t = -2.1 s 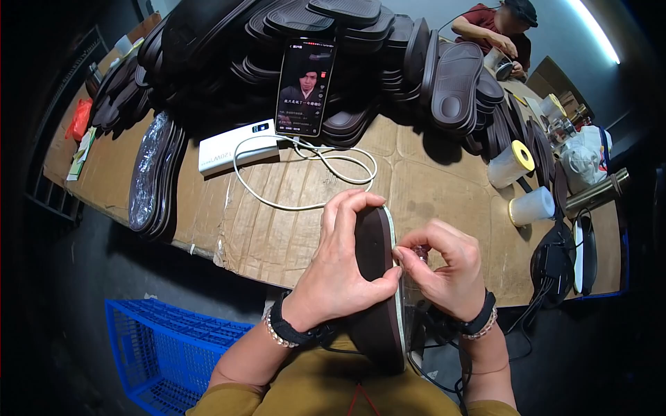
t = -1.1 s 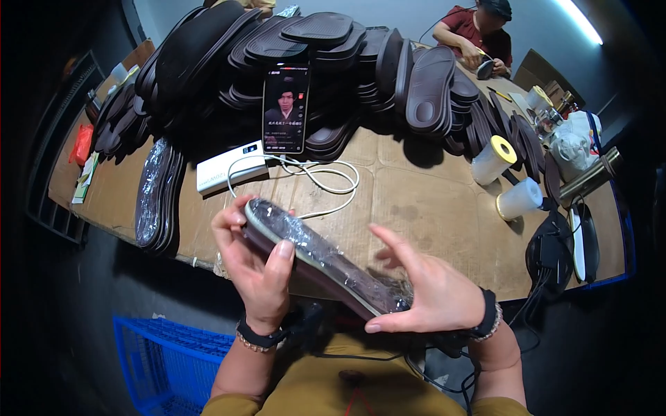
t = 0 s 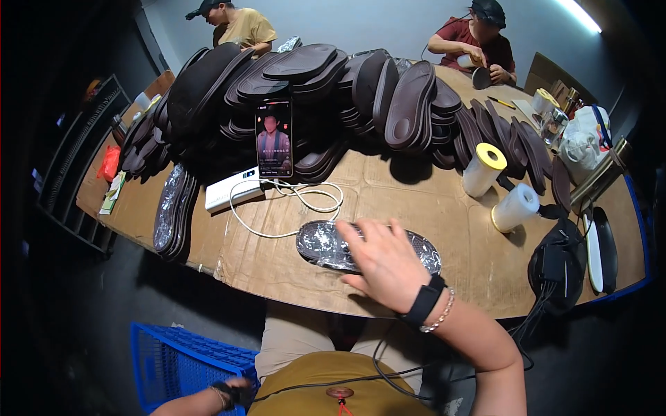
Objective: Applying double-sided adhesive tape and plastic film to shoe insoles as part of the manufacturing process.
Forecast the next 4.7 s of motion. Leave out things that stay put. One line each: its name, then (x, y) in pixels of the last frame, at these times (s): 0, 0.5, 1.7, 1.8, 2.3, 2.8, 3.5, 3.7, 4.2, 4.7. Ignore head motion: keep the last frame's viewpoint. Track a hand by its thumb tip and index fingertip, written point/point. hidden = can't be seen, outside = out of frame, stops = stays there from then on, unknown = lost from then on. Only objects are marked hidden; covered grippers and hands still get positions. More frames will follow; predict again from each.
dark brown insole: (349, 246) (370, 248) (357, 249) (359, 249) (356, 248) (330, 268) (326, 272) (328, 271) (348, 265) (352, 259)
clear plastic film: (338, 244) (367, 247) (351, 248) (353, 248) (358, 239) (333, 256) (328, 259) (328, 260) (338, 265) (335, 269)
left hand: (252, 375)/(253, 381) (258, 387)/(261, 392) (183, 309)/(181, 303) (203, 296)/(198, 289) (295, 273)/(279, 219) (310, 267)/(267, 200) (305, 241)/(284, 205) (296, 238)/(280, 209) (291, 288)/(287, 253) (310, 294)/(310, 252)
right hand: (347, 278)/(342, 223) (389, 221)/(392, 193) (383, 284)/(379, 215) (387, 287)/(382, 220) (380, 294)/(379, 237) (352, 309)/(348, 269) (344, 315)/(353, 268) (349, 315)/(360, 261) (372, 303)/(357, 246) (349, 300)/(348, 293)

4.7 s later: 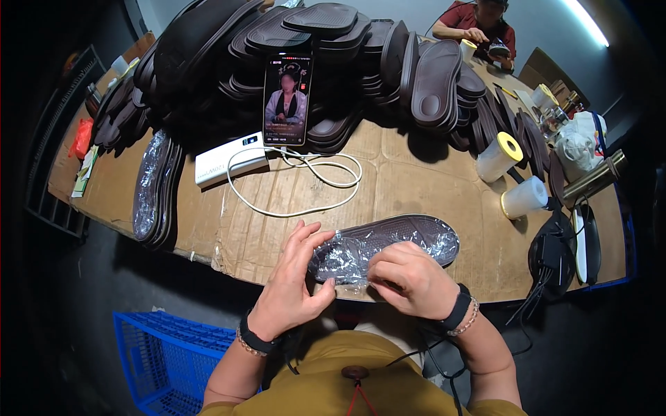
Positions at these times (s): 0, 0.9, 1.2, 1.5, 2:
dark brown insole: (380, 242) (371, 247) (405, 230) (389, 243) (392, 236)
clear plastic film: (362, 254) (364, 256) (350, 259) (375, 247) (390, 235)
left hand: (328, 281)/(330, 234) (335, 289)/(327, 234) (333, 287)/(323, 234) (337, 273)/(334, 246) (345, 263)/(333, 241)
right hand: (374, 287)/(374, 280) (374, 257)/(382, 254) (363, 256)/(368, 248) (365, 283)/(370, 277) (359, 264)/(362, 257)

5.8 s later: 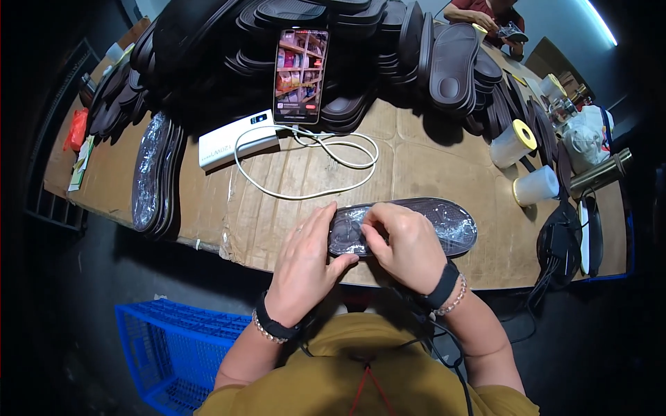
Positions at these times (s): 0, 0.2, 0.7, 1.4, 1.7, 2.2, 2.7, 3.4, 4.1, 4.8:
dark brown insole: (416, 213) (417, 216) (403, 218) (392, 226) (370, 229) (386, 231) (398, 221) (416, 213) (394, 222) (393, 224)
clear plastic film: (356, 231) (355, 231) (389, 217) (391, 226) (368, 227) (377, 211) (387, 203) (406, 212) (389, 217) (390, 225)
left hand: (350, 261)/(331, 205) (350, 259)/(332, 205) (349, 258)/(330, 204) (343, 260)/(324, 199) (344, 256)/(332, 191) (347, 250)/(344, 197) (349, 251)/(341, 196) (358, 255)/(344, 194) (351, 218)/(349, 183) (356, 252)/(338, 206)
right hand: (365, 229)/(372, 227) (365, 237)/(373, 233) (370, 265)/(370, 238) (393, 238)/(400, 203) (377, 220)/(384, 215) (379, 187)/(392, 183) (354, 240)/(379, 234) (382, 253)/(385, 247) (393, 250)/(398, 241) (397, 240)/(405, 233)

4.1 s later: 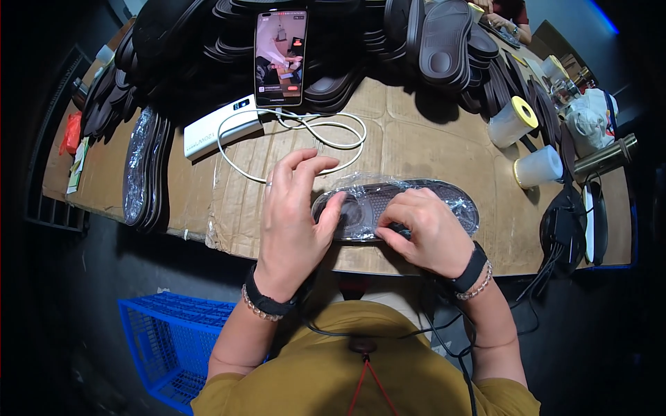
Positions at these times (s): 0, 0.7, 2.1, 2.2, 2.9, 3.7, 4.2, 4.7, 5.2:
dark brown insole: (383, 204) (381, 207) (380, 207) (379, 207) (375, 204) (422, 195) (383, 186) (394, 196) (398, 199)
clear plastic film: (379, 200) (377, 207) (377, 212) (376, 212) (369, 207) (371, 200) (371, 190) (366, 181) (370, 178)
left hand: (336, 201)/(331, 164) (344, 237)/(325, 189) (342, 236)/(324, 187) (342, 236)/(324, 187) (343, 237)/(324, 187) (357, 189)/(354, 182) (350, 183)/(364, 153) (351, 213)/(338, 142) (365, 204)/(335, 152)
right hand: (383, 234)/(388, 225) (386, 224)/(393, 216) (394, 220)/(399, 216) (392, 225)/(400, 223) (375, 219)/(384, 211) (376, 212)/(379, 207) (370, 203)/(375, 196) (369, 184)/(375, 176) (375, 173)/(384, 167)

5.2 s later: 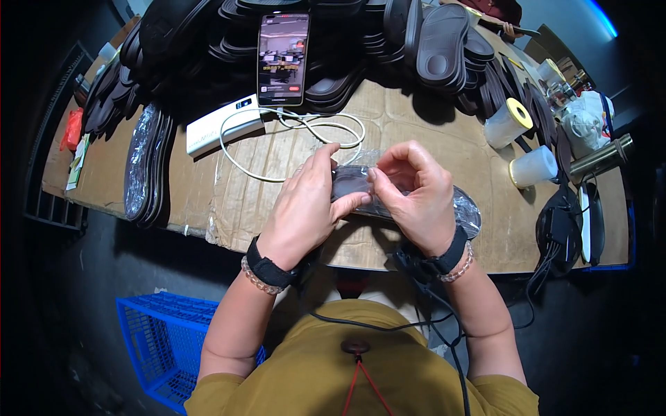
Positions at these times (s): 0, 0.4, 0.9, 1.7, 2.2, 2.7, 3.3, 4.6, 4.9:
dark brown insole: (395, 196) (411, 202) (426, 191) (441, 191) (452, 203) (425, 183) stops
clear plastic film: (368, 175) (405, 193) (414, 186) (446, 185) (443, 182) (446, 171) (445, 172) (417, 169) (416, 178)
left hand: (364, 202)/(334, 151) (357, 200)/(338, 146) (410, 241)/(411, 211) (440, 218)/(452, 173) (439, 216)/(440, 185) (436, 188)/(427, 195) (430, 181)/(423, 180) (430, 211)/(433, 196) (388, 157)/(379, 133)
right hand: (373, 171)/(382, 165) (454, 187)/(443, 184) (445, 218)/(443, 207) (479, 185)/(482, 182) (471, 172)/(480, 159) (475, 166)/(477, 165) (483, 168)/(478, 164) (476, 171)/(475, 165) (478, 172)/(478, 167)

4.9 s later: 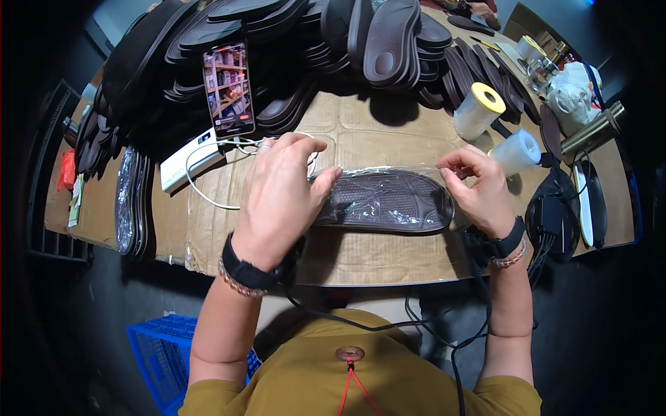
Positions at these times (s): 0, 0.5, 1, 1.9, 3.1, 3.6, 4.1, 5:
dark brown insole: (369, 200) (369, 200) (367, 184) (371, 197) (371, 197) (372, 197) (379, 232) (390, 228)
clear plastic film: (375, 187) (366, 183) (370, 173) (368, 197) (373, 193) (372, 194) (375, 233) (390, 228)
left hand: (336, 172)/(325, 149) (329, 150)/(324, 149) (325, 143)/(319, 141) (313, 204)/(312, 200) (300, 226)/(313, 176) (329, 218)/(327, 162) (326, 277)/(320, 229) (378, 271)/(369, 212)
right hand: (444, 170)/(444, 166) (402, 207)/(407, 170) (336, 224)/(340, 200) (433, 228)/(431, 219) (415, 261)/(430, 208) (415, 252)/(428, 210) (372, 280)/(402, 216) (405, 284)/(414, 219)

